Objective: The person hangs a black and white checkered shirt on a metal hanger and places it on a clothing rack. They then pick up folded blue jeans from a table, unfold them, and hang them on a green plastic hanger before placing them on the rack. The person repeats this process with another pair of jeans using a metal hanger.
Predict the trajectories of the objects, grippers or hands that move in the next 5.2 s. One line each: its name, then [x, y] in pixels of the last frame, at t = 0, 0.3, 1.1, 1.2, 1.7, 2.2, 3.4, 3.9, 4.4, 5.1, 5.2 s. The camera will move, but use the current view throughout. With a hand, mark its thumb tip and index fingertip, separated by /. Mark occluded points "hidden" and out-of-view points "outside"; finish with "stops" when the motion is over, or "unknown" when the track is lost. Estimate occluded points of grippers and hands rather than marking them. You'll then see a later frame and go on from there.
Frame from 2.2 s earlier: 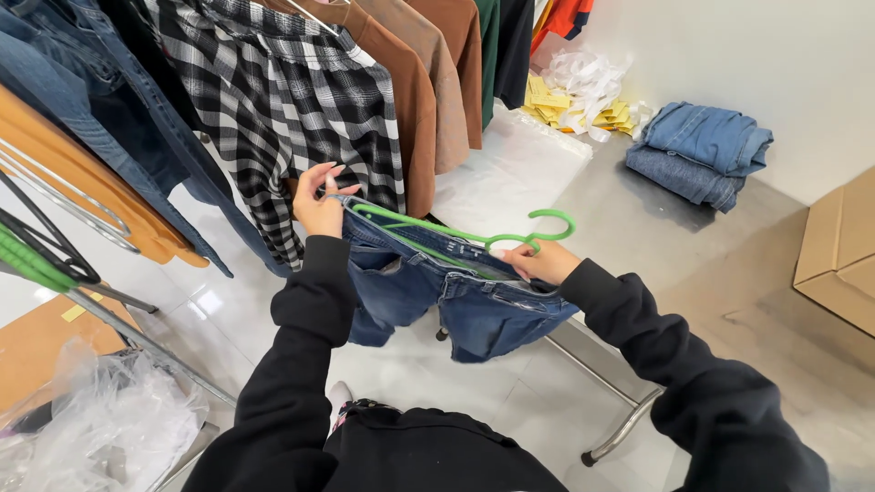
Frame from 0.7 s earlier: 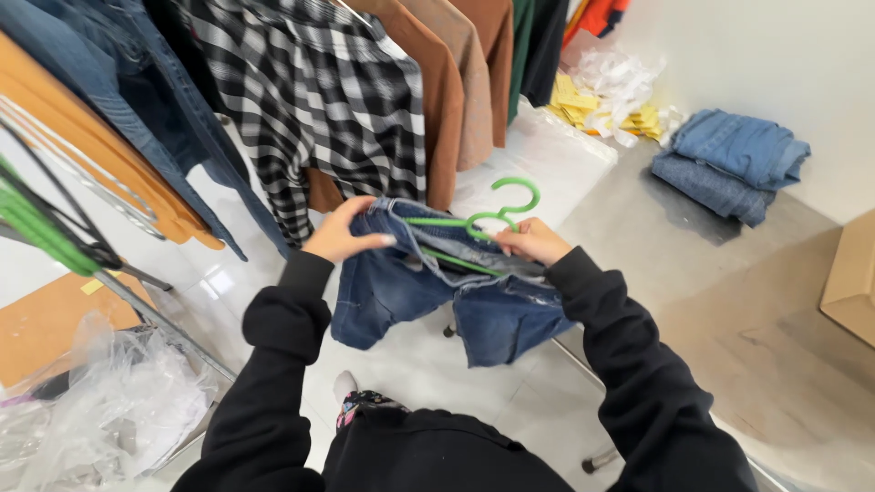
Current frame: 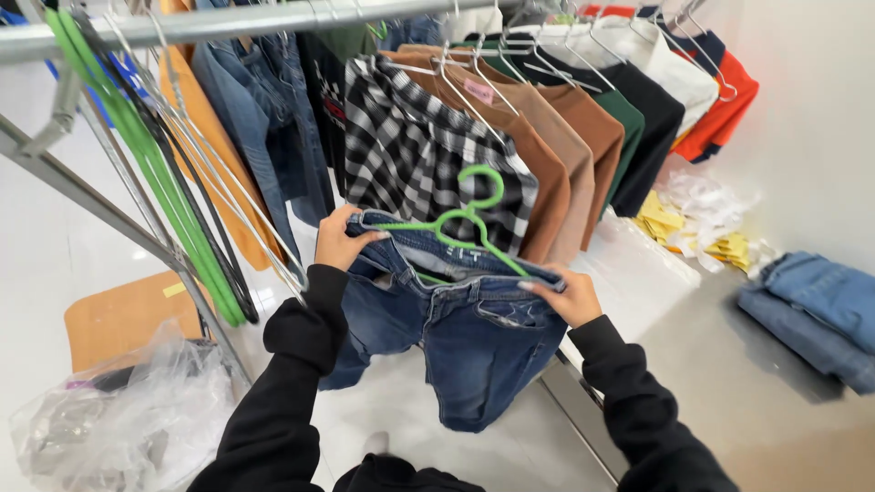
dark blue jeans: [444, 314] [432, 267] [418, 219] [418, 222] [424, 226] [396, 203] stops
green plastic hanger: [458, 227] [427, 149] [387, 81] [388, 81] [370, 137] stops
light blue jeans: [827, 294] [827, 294] [827, 294] [827, 294] [827, 294] [827, 294] [827, 294] [827, 294] [814, 313] [795, 310] [774, 316]
left hand: [392, 235]/[369, 216] [357, 142]/[334, 121] [357, 124]/[335, 98] [356, 127]/[336, 103] [386, 172]/[365, 152] [441, 239]/[422, 215] [740, 305]/[740, 299] [718, 281]/[719, 286] [697, 277]/[699, 283] [815, 384]/[796, 322] [788, 379]/[773, 336]
right hand: [527, 284]/[531, 271] [517, 194]/[521, 195] [480, 133]/[482, 148] [474, 139]/[481, 152] [470, 190]/[511, 172] [608, 310]/[631, 301] [858, 424]/[844, 411] [812, 331]/[793, 338] [807, 317]/[800, 329] [766, 378]/[782, 371] [765, 377]/[796, 355]

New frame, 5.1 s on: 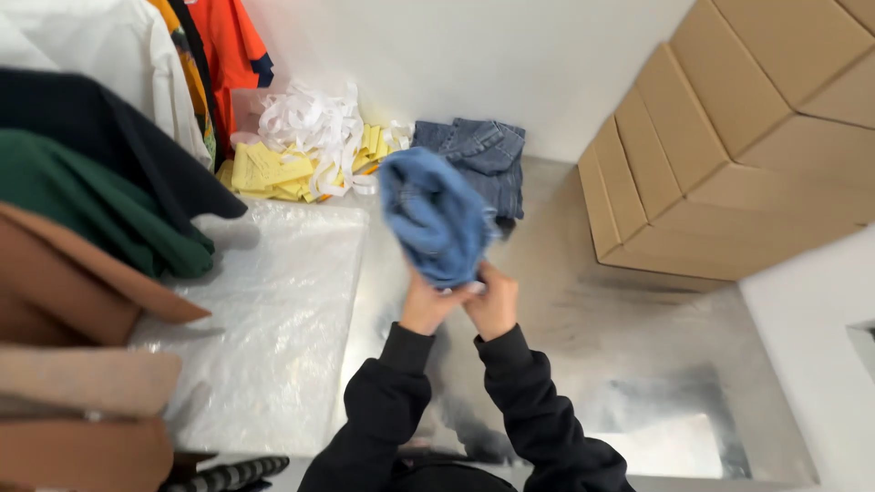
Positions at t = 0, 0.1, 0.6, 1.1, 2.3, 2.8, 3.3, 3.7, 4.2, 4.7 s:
light blue jeans: [435, 219] [418, 252] [402, 429] outside outside outside outside outside outside outside
left hand: [483, 287]/[441, 232] [465, 303]/[434, 263] [366, 454]/[384, 421] outside outside outside outside outside outside outside
right hand: [463, 284]/[467, 268] [453, 308]/[457, 271] outside/[465, 434] outside outside outside outside outside outside outside

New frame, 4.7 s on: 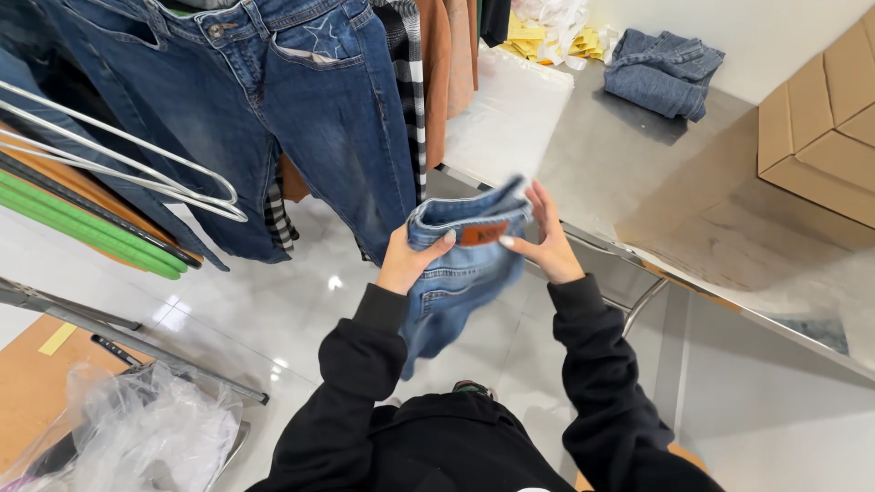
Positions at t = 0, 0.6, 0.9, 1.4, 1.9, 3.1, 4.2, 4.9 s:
light blue jeans: [462, 267] [447, 267] [438, 241] [415, 275] [376, 288] [314, 316] [340, 275] [522, 286]
metal wire hanger: [130, 150] [130, 150] [130, 150] [130, 150] [130, 150] [97, 137] [179, 43] [500, 202]
left hand: [457, 235]/[446, 213] [481, 256]/[463, 233] [454, 250]/[430, 236] [293, 223]/[289, 227] [254, 249]/[241, 242] [216, 265]/[210, 262] [253, 233]/[243, 225] [393, 190]/[328, 172]
right hand: [497, 241]/[534, 182] [461, 225]/[474, 219] [461, 246]/[466, 240] [530, 209]/[530, 204] [484, 211]/[480, 207] [284, 182]/[252, 190] [389, 154]/[378, 187] [660, 244]/[629, 267]

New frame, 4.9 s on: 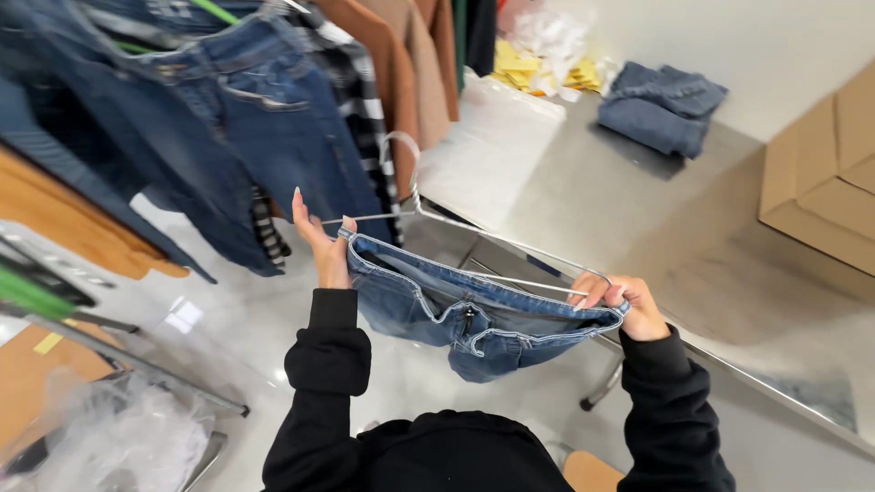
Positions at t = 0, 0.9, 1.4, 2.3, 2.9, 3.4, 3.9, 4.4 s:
light blue jeans: [472, 321] [552, 334] [540, 331] [525, 341] [525, 347] [533, 350] [529, 345] [525, 323]
metal wire hanger: [444, 235] [584, 255] [570, 259] [572, 265] [609, 301] [592, 300] [587, 294] [599, 266]
left hand: [357, 214]/[291, 193] [469, 202]/[432, 180] [443, 209]/[428, 215] [404, 213]/[411, 214] [467, 222]/[458, 215] [451, 231]/[445, 230] [453, 235]/[449, 235] [462, 266]/[463, 261]
right hand: [612, 289]/[583, 309] [720, 375]/[684, 376] [686, 344]/[659, 331] [665, 344]/[636, 318] [589, 279]/[583, 302] [579, 287]/[580, 312] [579, 285]/[582, 308] [600, 233]/[597, 257]

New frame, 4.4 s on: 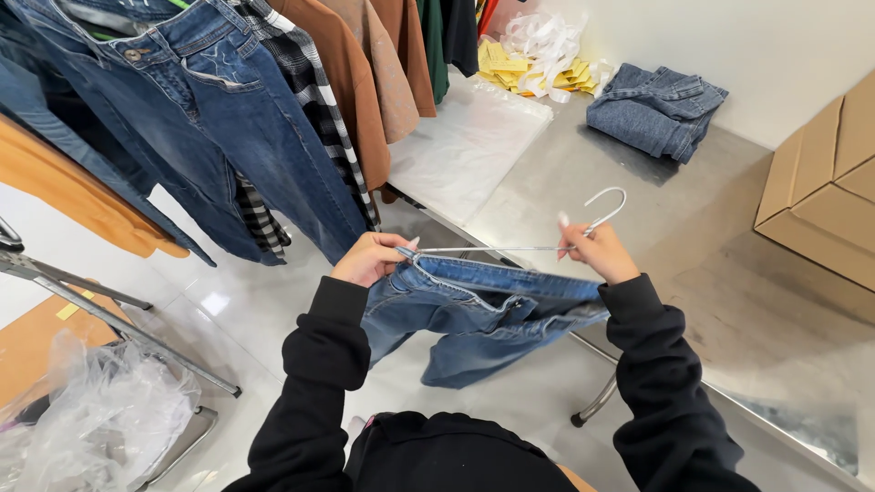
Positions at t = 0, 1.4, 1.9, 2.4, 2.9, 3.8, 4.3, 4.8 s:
light blue jeans: [479, 314] [478, 311] [432, 306] [332, 267] [236, 175] [239, 190] stops
metal wire hanger: [540, 256] [502, 242] [414, 223] [260, 146] [107, 32] [99, 24] [99, 24] hidden
left hand: [415, 252]/[417, 247] [414, 219]/[407, 221] [327, 222]/[318, 232] [232, 177]/[222, 155] [139, 132]/[108, 113] [187, 140]/[187, 139] [356, 162]/[354, 159] [513, 176]/[513, 177]
right hand: [558, 228]/[555, 252] [576, 271]/[568, 277] [486, 238]/[490, 248] [347, 179]/[343, 183] [198, 76]/[189, 72] [247, 79]/[244, 68] [485, 143]/[482, 135] [725, 245]/[723, 233]

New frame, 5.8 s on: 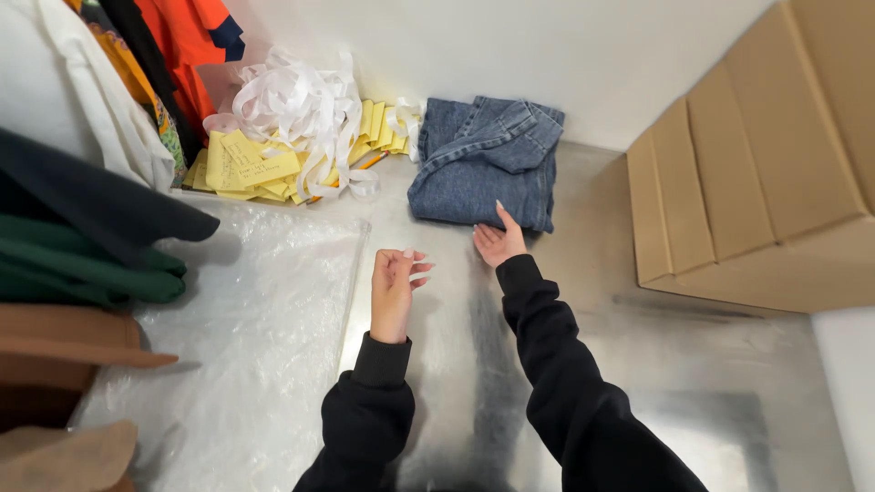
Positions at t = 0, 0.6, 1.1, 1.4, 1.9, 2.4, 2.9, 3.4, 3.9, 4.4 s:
gray-blue folded jeans: [485, 164] [506, 185] [568, 283] [607, 290] [598, 234] [573, 202] [563, 203] [558, 205] [551, 210] [553, 231]
white ribbon: [407, 126] [407, 126] [407, 126] [407, 126] [455, 235] [456, 200] [426, 179] [426, 198] [426, 142] [425, 152]
left hand: [408, 249]/[405, 262] [401, 259]/[403, 263] [447, 306]/[444, 304] [461, 293]/[443, 278] [494, 283]/[450, 231] [437, 174]/[433, 177] [429, 154]/[427, 145] [458, 265]/[465, 225] [411, 128]/[412, 115] [444, 197]/[437, 189]
right hand: [498, 206]/[489, 225] [525, 202]/[519, 219] [607, 302]/[593, 307] [655, 321]/[635, 318] [647, 271]/[630, 269] [610, 238]/[596, 243] [599, 242]/[586, 244] [594, 243]/[580, 245] [579, 250]/[572, 251] [586, 264]/[577, 262]

